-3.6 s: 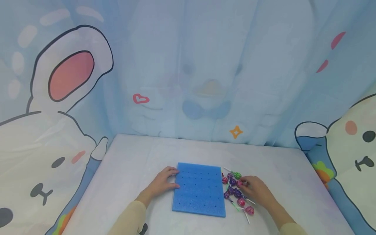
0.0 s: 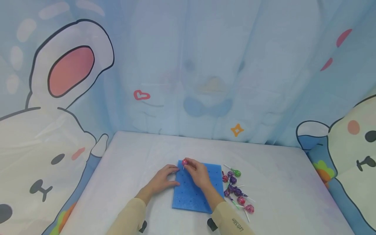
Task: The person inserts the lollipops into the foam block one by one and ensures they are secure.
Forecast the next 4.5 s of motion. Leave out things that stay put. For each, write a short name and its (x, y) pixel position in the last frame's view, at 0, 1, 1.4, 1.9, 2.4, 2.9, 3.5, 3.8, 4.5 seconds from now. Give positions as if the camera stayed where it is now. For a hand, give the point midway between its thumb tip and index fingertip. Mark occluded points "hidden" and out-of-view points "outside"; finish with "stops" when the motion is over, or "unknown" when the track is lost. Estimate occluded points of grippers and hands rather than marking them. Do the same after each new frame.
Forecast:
green lollipop: (237, 173) (237, 173) (237, 173) (237, 173) (237, 173) (237, 172) (238, 171) (238, 165) (228, 157)
right hand: (195, 160) (212, 159) (235, 160) (249, 164) (250, 169) (247, 170) (248, 168) (247, 164) (240, 153)

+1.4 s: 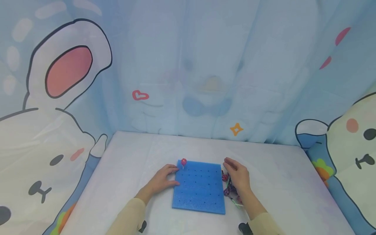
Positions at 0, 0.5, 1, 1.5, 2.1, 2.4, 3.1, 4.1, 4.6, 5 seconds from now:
green lollipop: (237, 172) (237, 172) (237, 172) (237, 171) (237, 170) (237, 165) (228, 156) (200, 159) (198, 162) (198, 162)
right hand: (234, 159) (249, 163) (250, 168) (247, 169) (247, 167) (247, 163) (239, 153) (211, 156) (209, 159) (209, 159)

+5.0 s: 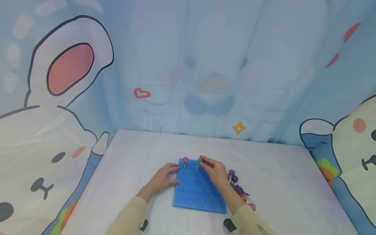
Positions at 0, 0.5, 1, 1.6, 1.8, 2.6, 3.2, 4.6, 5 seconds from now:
purple lollipop with green stick: (232, 172) (232, 172) (232, 172) (232, 172) (232, 172) (232, 172) (232, 172) (227, 158) (217, 155)
right hand: (210, 159) (209, 161) (209, 161) (222, 159) (227, 159) (244, 163) (243, 168) (237, 155) (227, 152)

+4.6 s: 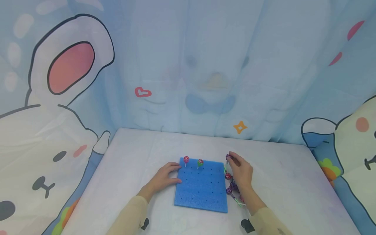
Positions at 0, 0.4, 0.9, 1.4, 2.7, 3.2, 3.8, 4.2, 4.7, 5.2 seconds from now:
purple lollipop with green stick: (228, 157) (218, 154) (214, 155) (214, 158) (213, 162) stops
right hand: (238, 154) (228, 152) (224, 153) (225, 155) (223, 161) (229, 158) (242, 159) (247, 166) (257, 180) (264, 193)

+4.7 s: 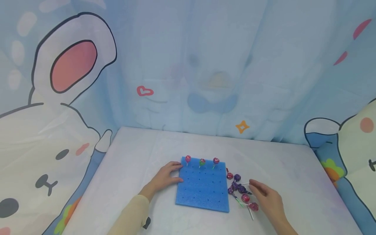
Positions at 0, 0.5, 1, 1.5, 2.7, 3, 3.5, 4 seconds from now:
pink lollipop with flared wrapper: (254, 206) (254, 206) (254, 206) (254, 205) (241, 179) (227, 175) (212, 170) (202, 168)
right hand: (258, 180) (266, 193) (267, 202) (263, 204) (249, 176) (236, 172) (221, 167) (211, 166)

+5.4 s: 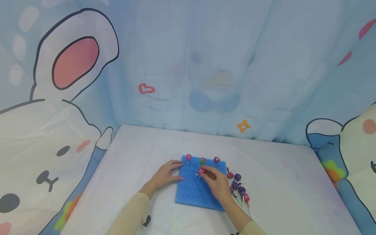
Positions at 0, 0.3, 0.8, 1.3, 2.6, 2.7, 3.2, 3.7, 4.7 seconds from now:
pink lollipop: (246, 198) (246, 198) (246, 198) (246, 198) (246, 198) (246, 198) (247, 197) (248, 195) (248, 175)
right hand: (211, 169) (211, 169) (212, 168) (220, 166) (259, 184) (260, 186) (256, 193) (256, 193) (256, 171)

